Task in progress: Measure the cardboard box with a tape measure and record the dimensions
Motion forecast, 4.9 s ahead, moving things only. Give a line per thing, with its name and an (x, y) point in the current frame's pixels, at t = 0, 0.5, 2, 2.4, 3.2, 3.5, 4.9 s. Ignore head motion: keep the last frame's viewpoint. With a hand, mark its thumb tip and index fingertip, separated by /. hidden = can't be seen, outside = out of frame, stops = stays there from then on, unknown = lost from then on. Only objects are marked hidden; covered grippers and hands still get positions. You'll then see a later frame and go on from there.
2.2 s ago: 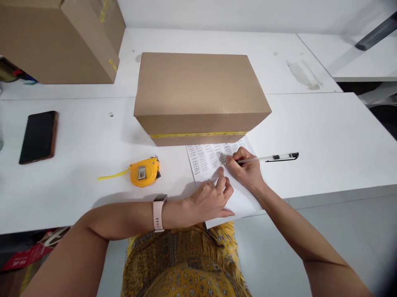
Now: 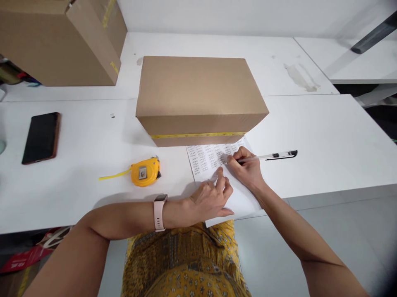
yellow tape measure: (145, 172) (145, 172) (145, 172) (145, 172) (145, 172) (147, 172) (100, 72)
black and clear pen: (262, 158) (263, 157) (265, 158) (264, 158) (288, 176) (295, 198) (295, 198)
left hand: (233, 212)/(225, 180) (233, 212)/(225, 180) (233, 212)/(225, 180) (233, 212)/(225, 180) (226, 207)/(220, 184) (161, 182)/(147, 162) unknown
right hand: (227, 157)/(237, 164) (228, 157)/(238, 164) (230, 156)/(239, 163) (230, 157)/(240, 163) (281, 150)/(273, 138) (283, 150)/(275, 142) (251, 75)/(254, 88)

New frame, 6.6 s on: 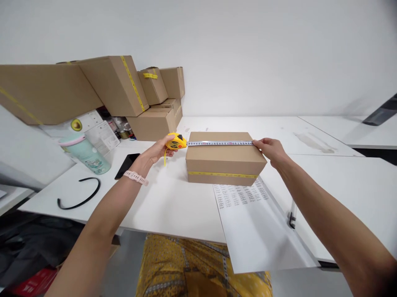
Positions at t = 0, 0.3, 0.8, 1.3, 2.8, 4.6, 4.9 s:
yellow tape measure: (177, 143) (185, 168) (236, 183) (245, 193) (237, 201) (245, 257) (244, 278)
cardboard box with yellow tape: (224, 158) (224, 158) (224, 158) (224, 158) (226, 142) (226, 156) (226, 156)
left hand: (178, 135)/(180, 141) (188, 175)/(194, 170) (246, 169)/(245, 176) (255, 176)/(251, 184) (251, 206)/(238, 193) outside/(249, 240) outside/(253, 268)
right hand: (253, 141)/(259, 146) (260, 118)/(261, 126) (223, 128)/(228, 131) (222, 129)/(229, 134) (249, 118)/(241, 115) (321, 148)/(280, 143) (351, 169)/(328, 189)

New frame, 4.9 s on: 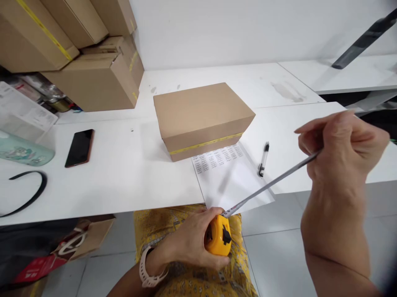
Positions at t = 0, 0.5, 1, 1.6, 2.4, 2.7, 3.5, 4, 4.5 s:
yellow tape measure: (218, 236) (205, 208) (182, 114) (173, 112) stops
black and clear pen: (264, 158) (264, 158) (264, 159) (288, 165) (242, 145) (241, 142) (239, 146) stops
left hand: (228, 269)/(228, 218) (215, 224)/(203, 184) (189, 122)/(184, 96) (215, 227)/(221, 189) (229, 213)/(232, 180) (227, 209)/(230, 179) stops
right hand: (342, 108)/(305, 139) (265, 157)/(256, 154) (263, 152)/(261, 146) (276, 156)/(282, 157) (224, 155)/(229, 159) (225, 156)/(231, 161) stops

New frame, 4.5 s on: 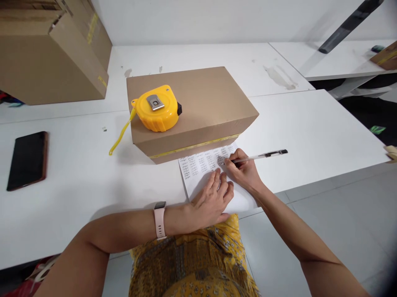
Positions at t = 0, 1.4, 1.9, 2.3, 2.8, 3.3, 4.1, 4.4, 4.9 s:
black and clear pen: (255, 158) (257, 155) (256, 156) (255, 155) (256, 154) (257, 155) (257, 154) (259, 154) (271, 157)
right hand: (224, 160)/(232, 164) (226, 160)/(234, 164) (226, 160)/(233, 163) (226, 160)/(233, 164) (227, 160)/(235, 163) (227, 159)/(235, 162) (228, 159)/(235, 162) (228, 158)/(236, 162) (272, 148)/(261, 138)

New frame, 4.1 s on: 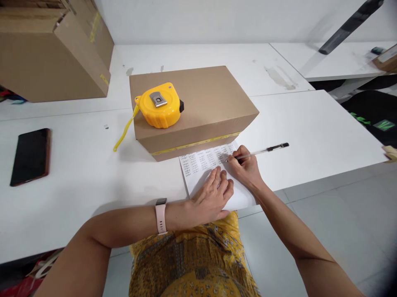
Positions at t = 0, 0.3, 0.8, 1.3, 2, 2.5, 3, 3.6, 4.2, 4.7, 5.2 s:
yellow tape measure: (160, 106) (160, 106) (160, 106) (158, 103) (215, 212) (82, 111) (100, 106) (106, 110) (100, 110) (106, 127) (237, 189)
black and clear pen: (257, 152) (259, 152) (275, 157) (262, 163) stops
cardboard box with yellow tape: (192, 111) (192, 111) (192, 111) (192, 111) (192, 111) (192, 111) (192, 114) (193, 123) (193, 135) stops
left hand: (229, 212)/(230, 180) (229, 211)/(230, 180) (228, 210)/(229, 180) (178, 114)/(158, 78) (238, 245)/(224, 197) (77, 95)/(89, 102) (92, 88)/(109, 102) (87, 85)/(112, 108) (77, 86)/(106, 107) (89, 128)/(113, 128) (294, 214)/(245, 177)
right hand: (228, 158)/(235, 160) (228, 156)/(236, 160) (272, 147)/(261, 137) (270, 144)/(261, 139) (259, 217)/(236, 218) (283, 69)/(277, 91) unknown

